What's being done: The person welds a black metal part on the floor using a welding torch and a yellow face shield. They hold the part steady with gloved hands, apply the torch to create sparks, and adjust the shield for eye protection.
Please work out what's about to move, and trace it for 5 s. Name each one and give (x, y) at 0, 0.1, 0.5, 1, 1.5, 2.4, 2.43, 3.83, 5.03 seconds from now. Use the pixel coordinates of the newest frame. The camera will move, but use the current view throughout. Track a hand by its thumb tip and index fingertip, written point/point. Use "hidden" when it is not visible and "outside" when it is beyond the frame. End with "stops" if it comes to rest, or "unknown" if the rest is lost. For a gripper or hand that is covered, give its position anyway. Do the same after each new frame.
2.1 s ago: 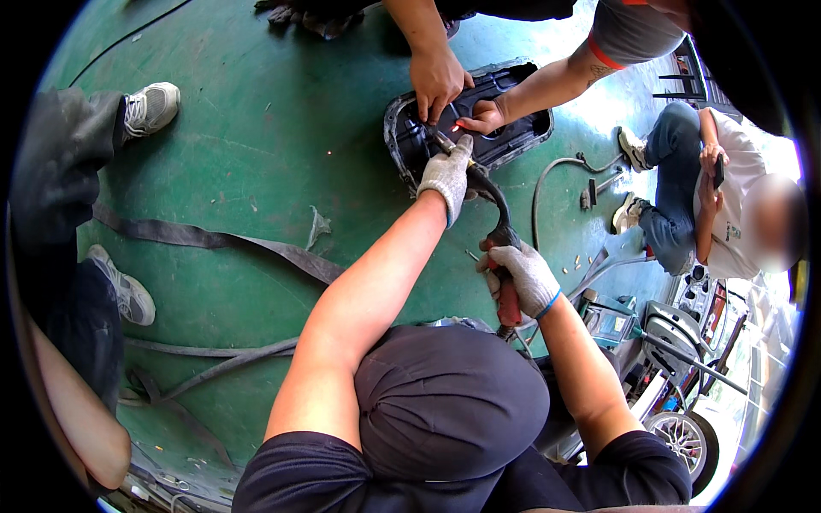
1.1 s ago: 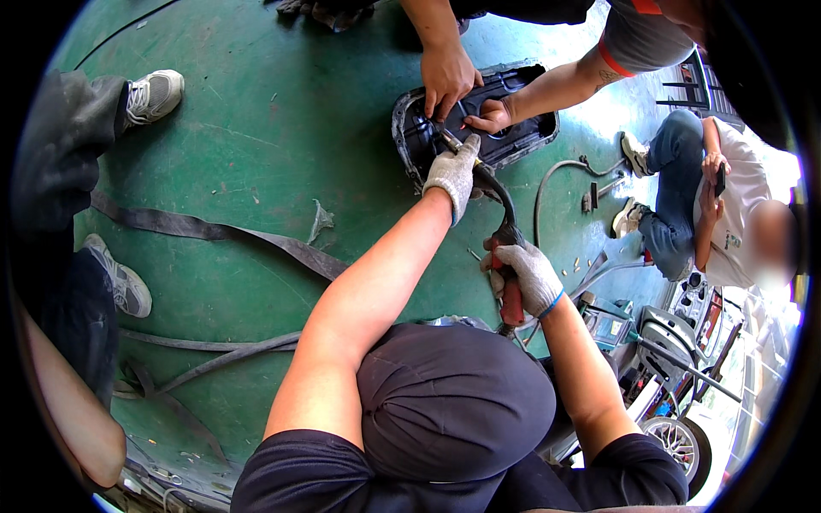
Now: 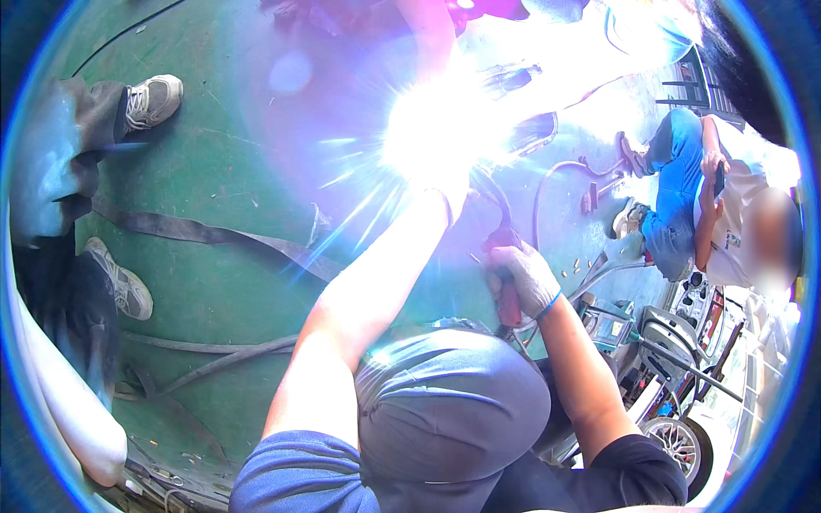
welding torch with red handle: (505, 221) (498, 216) (506, 224) (503, 220) (497, 240) (493, 251) (496, 253) (543, 257) (374, 208)
left hand: (464, 121)/(463, 136) (450, 128)/(448, 141) (472, 141)/(476, 163) (471, 141)/(474, 160) (470, 161)/(475, 179) (449, 207)/(446, 216) (442, 215)/(438, 223) (450, 286)/(441, 287) (306, 181)/(324, 189)
right hand: (496, 255)/(489, 252) (489, 252)/(480, 247) (500, 257)/(488, 254) (498, 254)/(486, 252) (493, 280)/(487, 272) (502, 302)/(493, 288) (506, 305)/(495, 290) (536, 303)/(526, 294) (488, 105)/(476, 114)

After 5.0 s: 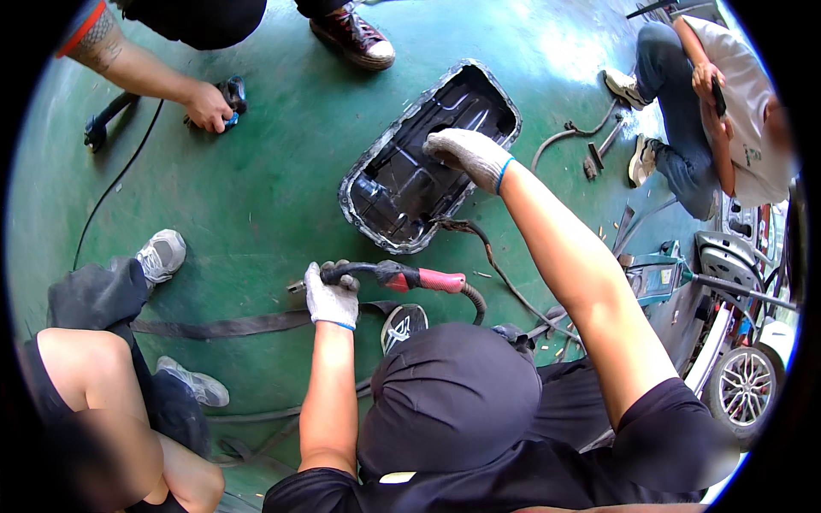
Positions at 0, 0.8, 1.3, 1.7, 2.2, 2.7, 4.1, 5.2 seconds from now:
welding torch with red handle: (372, 269) (379, 268) (381, 269) (437, 249) stops
black metal oil pan: (428, 156) (430, 159) (420, 165) (421, 166) (424, 163) (409, 161) (386, 153) (407, 163)
left hand: (309, 263)/(327, 265) (319, 262)/(336, 264) (321, 257)/(340, 259) (321, 257)/(327, 261) (364, 190)/(368, 192) (340, 182)/(351, 187) (310, 186)/(315, 184) (345, 185)/(350, 186)
right hand: (433, 138)/(428, 148) (418, 148)/(418, 158) (409, 169)/(401, 178) (405, 175)/(395, 179) (432, 182)/(426, 176) (426, 180)/(416, 172) (418, 180)/(411, 175) (384, 173)/(395, 163)

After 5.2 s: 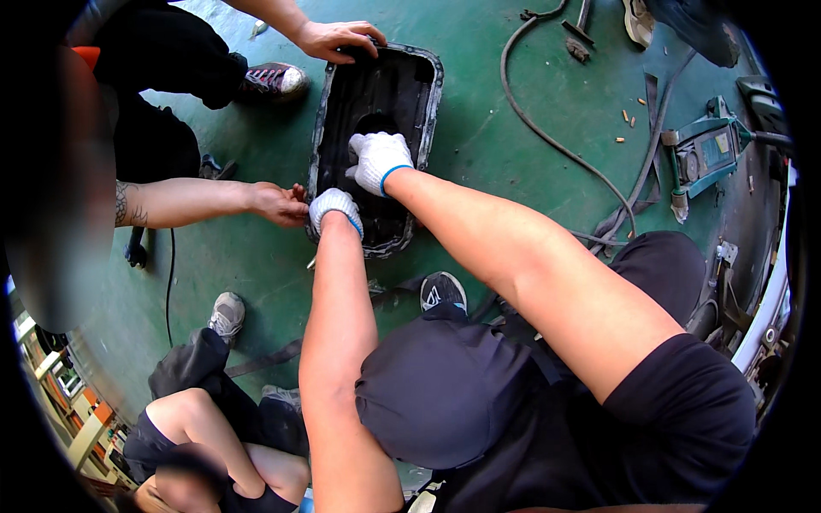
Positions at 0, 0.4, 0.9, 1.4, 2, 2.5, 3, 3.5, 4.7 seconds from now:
welding torch with red handle: (428, 220) (428, 220) (428, 220) (428, 220) (428, 220) (410, 241) (403, 292) (442, 213) (450, 217)
left hand: (339, 190)/(342, 190) (334, 193)/(336, 194) (333, 195)/(336, 195) (334, 193)/(344, 194) (314, 264)/(330, 265) (335, 260)/(347, 256) (339, 289)/(347, 285) (375, 169)/(378, 175) unknown
right hand: (351, 172)/(359, 156) (350, 171)/(356, 157) (351, 171)/(356, 155) (369, 166)/(366, 156) (447, 260)/(443, 240) (454, 235)/(451, 221) (479, 302)/(476, 286) (457, 263)/(465, 262) (457, 264)/(479, 249)

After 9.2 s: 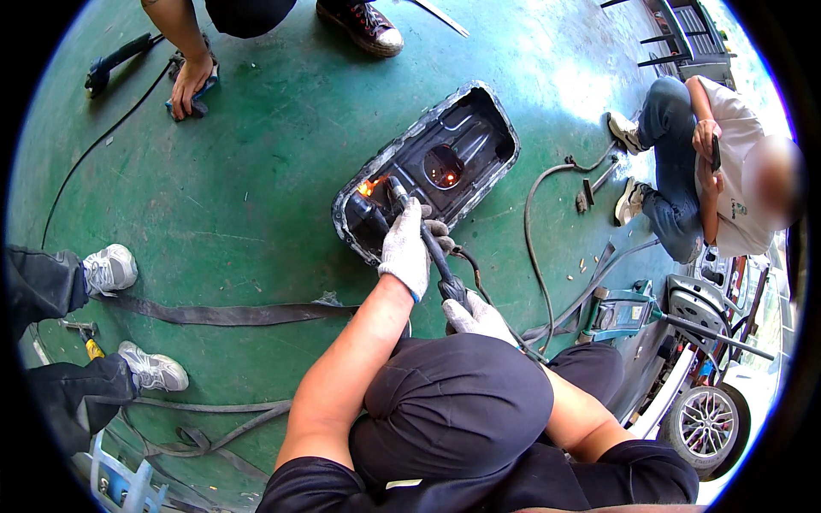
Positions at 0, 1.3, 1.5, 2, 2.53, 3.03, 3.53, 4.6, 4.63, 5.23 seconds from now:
left hand: (407, 201)/(427, 211) (417, 213)/(432, 224) (419, 223)/(433, 234) (417, 222)/(430, 233) (419, 223)/(432, 234) (419, 223)/(432, 234) (418, 223)/(430, 232) (414, 220)/(431, 232) (414, 220)/(431, 232) (425, 302)/(431, 309)
right hand: (446, 304)/(453, 314) (452, 315)/(456, 318) (454, 323)/(458, 321) (450, 322)/(455, 324) (451, 323)/(455, 322) (448, 324)/(455, 319) (448, 325)/(454, 322) (449, 321)/(455, 322) (449, 321)/(455, 322) (459, 324)/(461, 322)

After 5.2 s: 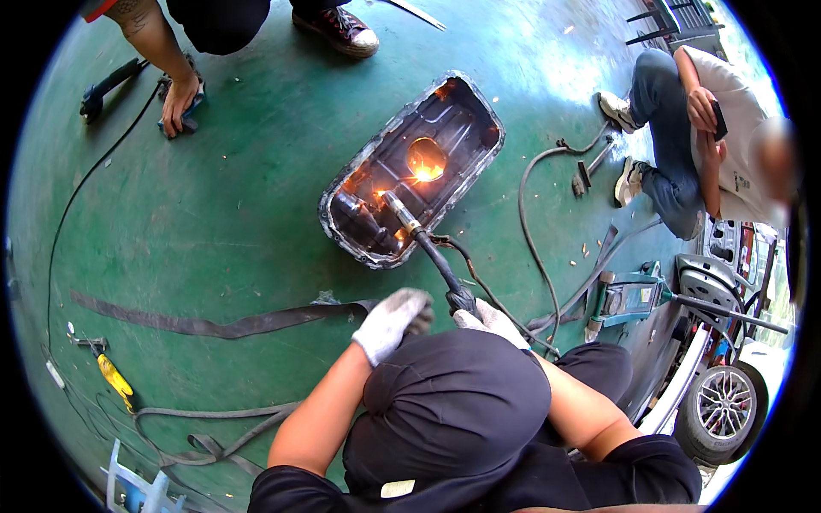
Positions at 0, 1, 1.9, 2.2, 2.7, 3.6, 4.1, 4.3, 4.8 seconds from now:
left hand: (420, 295)/(428, 302) (418, 246)/(427, 249) stops

